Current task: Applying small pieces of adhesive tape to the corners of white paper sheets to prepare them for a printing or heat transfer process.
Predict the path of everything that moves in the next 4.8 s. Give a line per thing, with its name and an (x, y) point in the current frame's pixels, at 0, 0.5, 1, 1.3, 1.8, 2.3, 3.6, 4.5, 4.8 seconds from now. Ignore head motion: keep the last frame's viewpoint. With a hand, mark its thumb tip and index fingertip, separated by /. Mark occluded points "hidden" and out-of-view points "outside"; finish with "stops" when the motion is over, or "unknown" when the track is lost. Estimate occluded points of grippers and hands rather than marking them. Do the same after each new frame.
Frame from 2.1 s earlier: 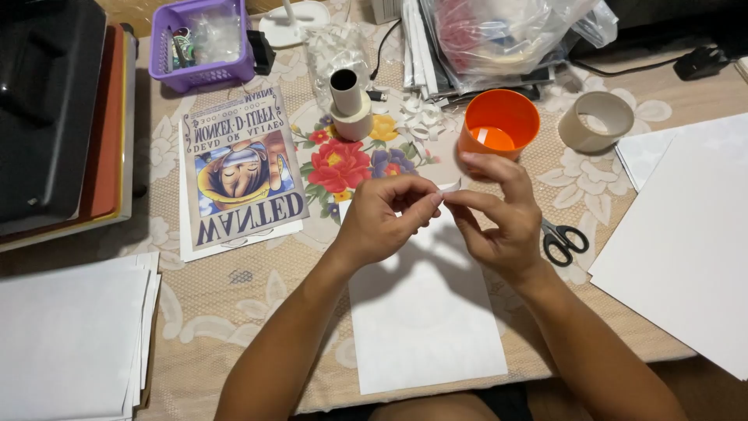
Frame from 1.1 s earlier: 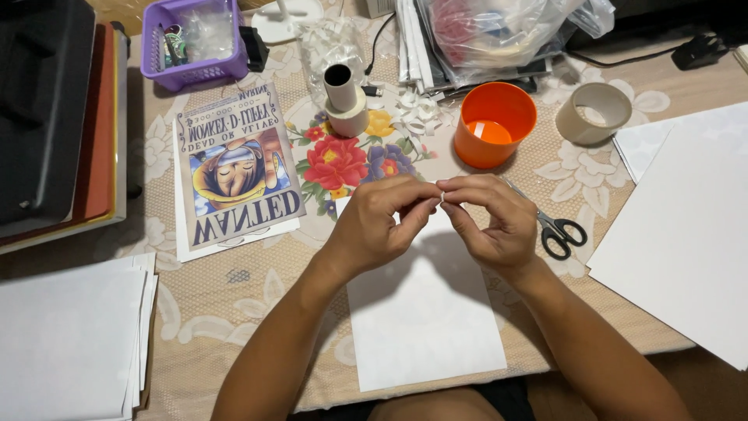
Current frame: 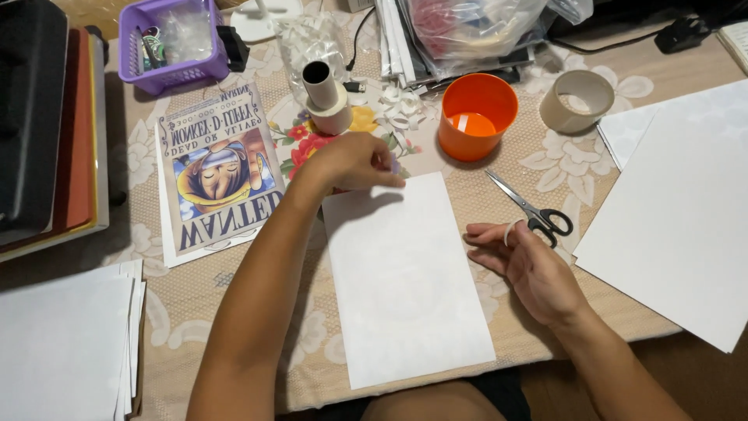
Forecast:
small white tape strip: (510, 230) (503, 222) (484, 206) (485, 214) (464, 158) (427, 155) (408, 156) (421, 174) (424, 175)
white paper sheet with faint print showing through: (407, 278) (408, 280) (409, 279) (409, 281) (408, 278) (392, 281) stops
left hand: (400, 183)/(387, 171) (394, 239)/(381, 179) (396, 239)/(381, 188) (394, 240)/(383, 183) (407, 198)/(397, 183) (403, 193)/(375, 193) (401, 192)/(397, 179) stops
right hand: (523, 223)/(479, 241) (510, 222)/(479, 232) (478, 209)/(469, 205) (485, 217)/(487, 203) (466, 161)/(480, 137) (429, 150)/(426, 147) (427, 163)/(416, 167) (423, 169)/(409, 151) (425, 181)/(411, 153)

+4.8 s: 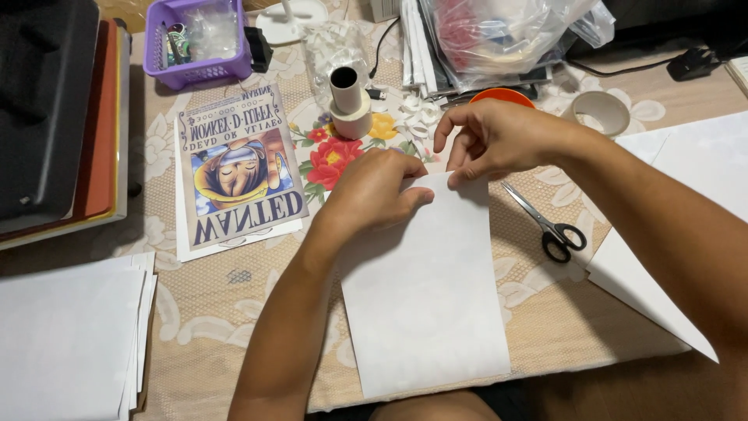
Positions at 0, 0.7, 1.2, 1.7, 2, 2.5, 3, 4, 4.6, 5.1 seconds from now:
small white tape strip: hidden hidden hidden (489, 121) (476, 138) (471, 143) (469, 161) (468, 168) (506, 243) (506, 255)
left hand: (426, 197)/(424, 183) (399, 185)/(393, 183) (381, 180)/(392, 178) (383, 181)/(396, 179) (452, 181)/(453, 138) (456, 149)/(454, 142) (459, 164)/(470, 157) (455, 165)/(465, 160) (390, 126)/(399, 122) (378, 239)/(360, 198)
right hand: (453, 189)/(439, 160) (495, 121)/(487, 120) (499, 142)/(497, 135) (490, 106)/(492, 97) (478, 122)/(483, 106) (482, 145)/(489, 134) (476, 163)/(473, 159) (479, 165)/(479, 163) (518, 235)/(490, 242) (517, 249)/(484, 259)

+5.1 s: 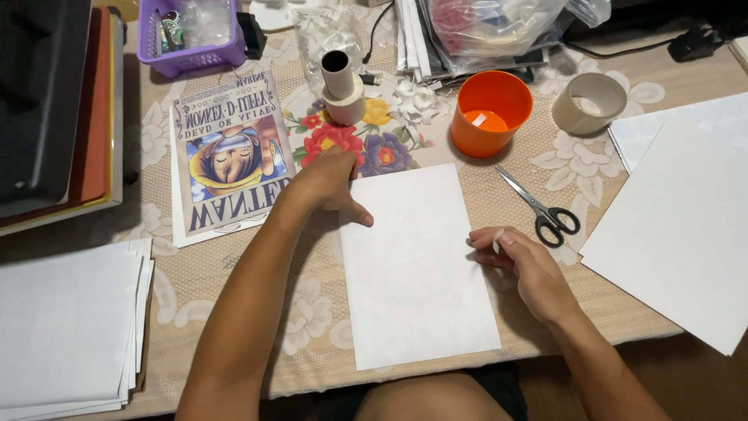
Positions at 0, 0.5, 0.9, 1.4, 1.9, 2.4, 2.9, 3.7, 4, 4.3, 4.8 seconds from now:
small white tape strip: (497, 240) (494, 237) (491, 213) (378, 130) (373, 140) (372, 138) (371, 141) (371, 163) (370, 159) (372, 164) hidden
white paper sheet with faint print showing through: (416, 265) (416, 267) (418, 267) (410, 256) (399, 255) (404, 257) (403, 255) (403, 255) (400, 253) (401, 255) (406, 259)
left hand: (369, 225)/(352, 184) (368, 230)/(353, 186) (371, 229)/(357, 176) (362, 181)/(355, 166) (366, 172)/(359, 163) (364, 172)/(358, 163) (365, 173)/(358, 164) (363, 175)/(357, 167) (362, 173)/(356, 166) (365, 175)/(358, 169) (371, 176)/(364, 168)
right hand: (507, 233)/(475, 245) (504, 231)/(475, 242) (499, 208)/(476, 210) (384, 116)/(381, 112) (380, 138)/(369, 139) (379, 136)/(363, 138) (373, 127)/(359, 130) (370, 160)/(356, 142) (373, 160)/(355, 132) (374, 169)/(356, 137) (375, 159)/(360, 143)

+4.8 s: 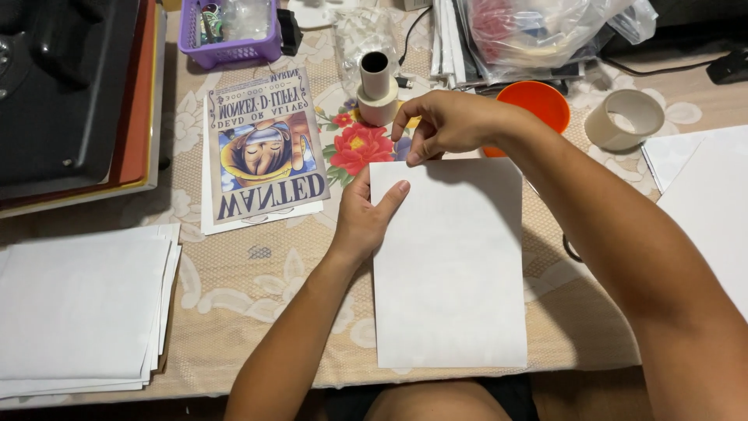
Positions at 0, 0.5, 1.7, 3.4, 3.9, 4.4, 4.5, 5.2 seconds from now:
white paper sheet with faint print showing through: (449, 262) (451, 253) (401, 229) hidden hidden hidden hidden hidden
glossy white blank panel: (716, 222) (716, 222) (716, 222) (727, 252) (735, 238) (745, 218) (707, 208) (428, 266)
left hand: (408, 178)/(401, 170) (415, 190)/(406, 173) (348, 299)/(297, 260) (327, 184)/(300, 160) (334, 194)/(303, 170) (361, 205)/(333, 178) (374, 213)/(358, 189) (371, 247)/(356, 223)
right hand: (412, 162)/(398, 145) (417, 168)/(400, 146) (532, 247)/(546, 238) outside unknown

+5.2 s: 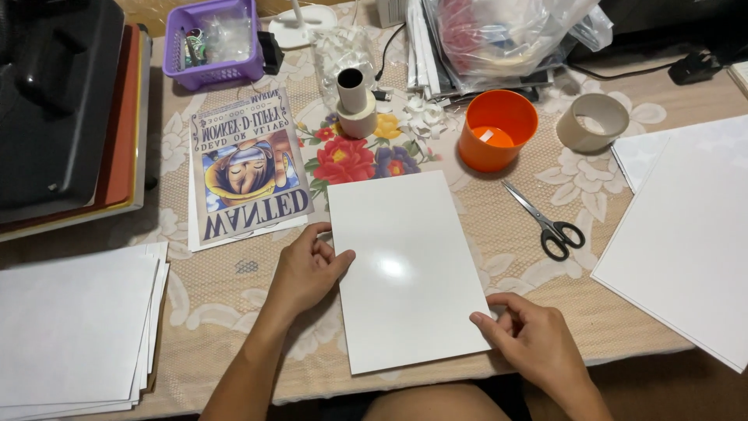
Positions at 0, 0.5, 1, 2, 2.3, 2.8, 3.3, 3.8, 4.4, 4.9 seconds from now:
Luffy wanted poster print: (250, 164) (249, 163) (247, 171) (239, 173) (238, 173) (242, 175) (236, 169) (235, 170) (274, 263) (382, 280)
left hand: (351, 255)/(337, 232) (309, 224)/(284, 184) (313, 217)/(290, 213) (298, 205)/(307, 189) (317, 215)/(298, 184) (308, 213)/(296, 186) (306, 216)/(301, 197) (287, 192)/(283, 188) (227, 211)/(225, 201) (415, 144)/(410, 150)
right hand: (478, 319)/(484, 309) (479, 331)/(493, 305) (486, 331)/(491, 309) (491, 331)/(494, 309) (491, 332)/(492, 311) (485, 333)/(489, 313) (482, 332)/(485, 312) (484, 330)/(487, 313) (472, 308)/(502, 257) (459, 318)/(463, 288)

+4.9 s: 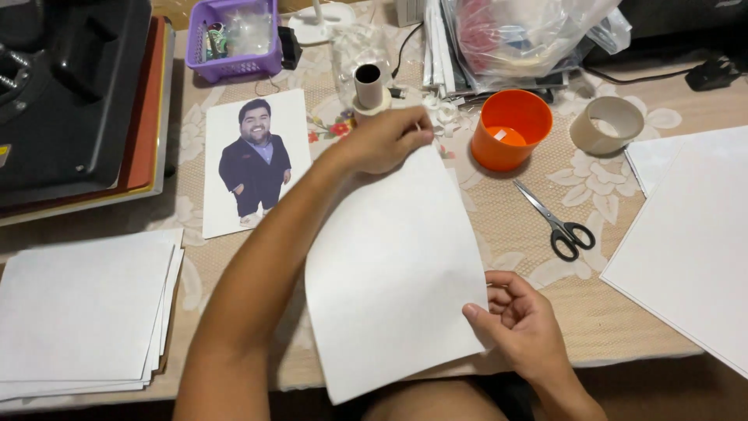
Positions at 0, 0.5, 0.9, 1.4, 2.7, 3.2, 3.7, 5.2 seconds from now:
glossy white blank panel: (416, 258) (416, 258) hidden hidden (465, 235) (450, 229) (430, 252) (423, 240)
Luffy wanted poster print: (395, 269) (413, 258) (416, 262) (418, 260) (466, 238) (450, 232) (430, 252) (423, 240)
left hand: (431, 138)/(427, 144) (403, 198)/(404, 171) (415, 202)/(404, 172) (420, 205)/(408, 166) (375, 255)/(353, 236) (371, 235)/(365, 223) (360, 171)/(355, 156) (361, 160)/(362, 151)
right hand: (469, 311)/(473, 283) (456, 341)/(482, 290) (459, 347)/(481, 302) (469, 331)/(497, 275) (528, 246)/(590, 204) (501, 245)/(560, 183) (475, 230)/(497, 191) (498, 332)/(514, 301)

